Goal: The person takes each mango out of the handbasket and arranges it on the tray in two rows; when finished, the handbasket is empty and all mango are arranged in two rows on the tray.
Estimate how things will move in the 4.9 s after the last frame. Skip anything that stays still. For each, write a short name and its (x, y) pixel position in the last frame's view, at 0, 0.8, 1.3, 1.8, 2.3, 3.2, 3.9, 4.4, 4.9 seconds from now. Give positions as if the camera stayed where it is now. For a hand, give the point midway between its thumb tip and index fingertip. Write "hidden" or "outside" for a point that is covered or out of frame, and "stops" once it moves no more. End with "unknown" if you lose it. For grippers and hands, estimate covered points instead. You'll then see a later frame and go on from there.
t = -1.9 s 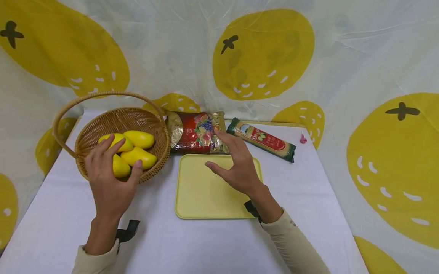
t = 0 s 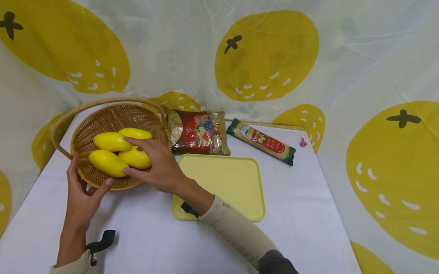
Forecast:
yellow mango: (109, 164) (109, 164) (108, 164) (110, 163) (109, 164) (139, 154) (175, 154) (194, 158) (195, 163)
right hand: (126, 156) (105, 160) (103, 161) (108, 161) (110, 160) (141, 149) (182, 148) (201, 151) (199, 157)

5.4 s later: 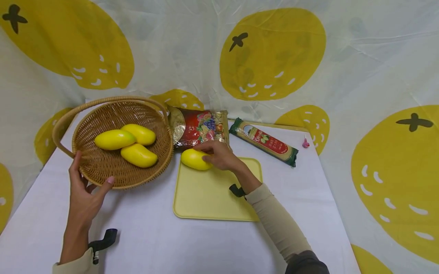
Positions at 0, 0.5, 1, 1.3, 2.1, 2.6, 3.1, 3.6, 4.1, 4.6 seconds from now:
yellow mango: (115, 139) (115, 139) (115, 139) (115, 139) (115, 140) (114, 140) (112, 143) (117, 143) (139, 146) (172, 154)
right hand: (202, 153) (192, 144) (157, 143) (137, 143) (112, 139) (111, 142) (114, 143) (123, 143) (148, 147) (182, 154)

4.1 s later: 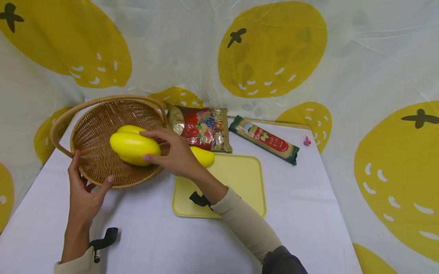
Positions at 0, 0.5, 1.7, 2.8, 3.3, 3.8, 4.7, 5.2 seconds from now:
yellow mango: (135, 145) (168, 153) (241, 158) stops
right hand: (144, 146) (179, 153) (253, 159) (252, 154) (225, 144) (180, 140) (129, 151) (124, 153)

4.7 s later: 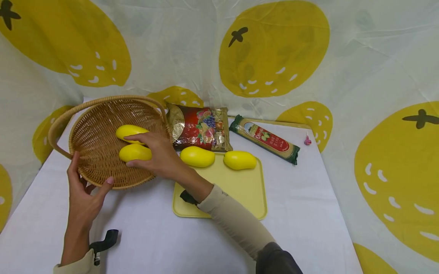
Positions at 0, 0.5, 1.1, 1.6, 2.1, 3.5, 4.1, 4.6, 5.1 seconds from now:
yellow mango: (137, 154) (135, 153) (134, 155) (133, 166) (127, 167) (153, 160) (182, 169) (194, 176) (193, 182)
right hand: (128, 152) (123, 153) (130, 157) (132, 168) (124, 170) (148, 161) (180, 170) (192, 177) (191, 182)

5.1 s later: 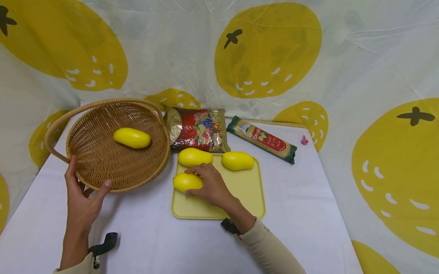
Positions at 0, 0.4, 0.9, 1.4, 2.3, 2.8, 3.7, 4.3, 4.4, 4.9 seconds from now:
yellow mango: (189, 182) (189, 182) (202, 181) stops
yellow mango: (132, 138) (132, 138) (132, 138) (132, 138) (132, 138) (128, 138) (126, 169) (124, 166) (126, 166) (129, 166)
right hand: (189, 183) (187, 183) (179, 173) (149, 161) (120, 140) (123, 138) (126, 170) (124, 167) (125, 167) (129, 167)

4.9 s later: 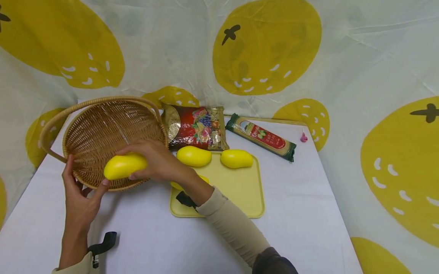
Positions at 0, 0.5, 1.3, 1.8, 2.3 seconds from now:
yellow mango: (126, 166) (140, 168) (186, 164) (209, 165) (227, 170)
left hand: (93, 168) (92, 168) (91, 165) (88, 161) (88, 160)
right hand: (126, 166) (139, 168) (184, 166) (210, 164) (227, 169)

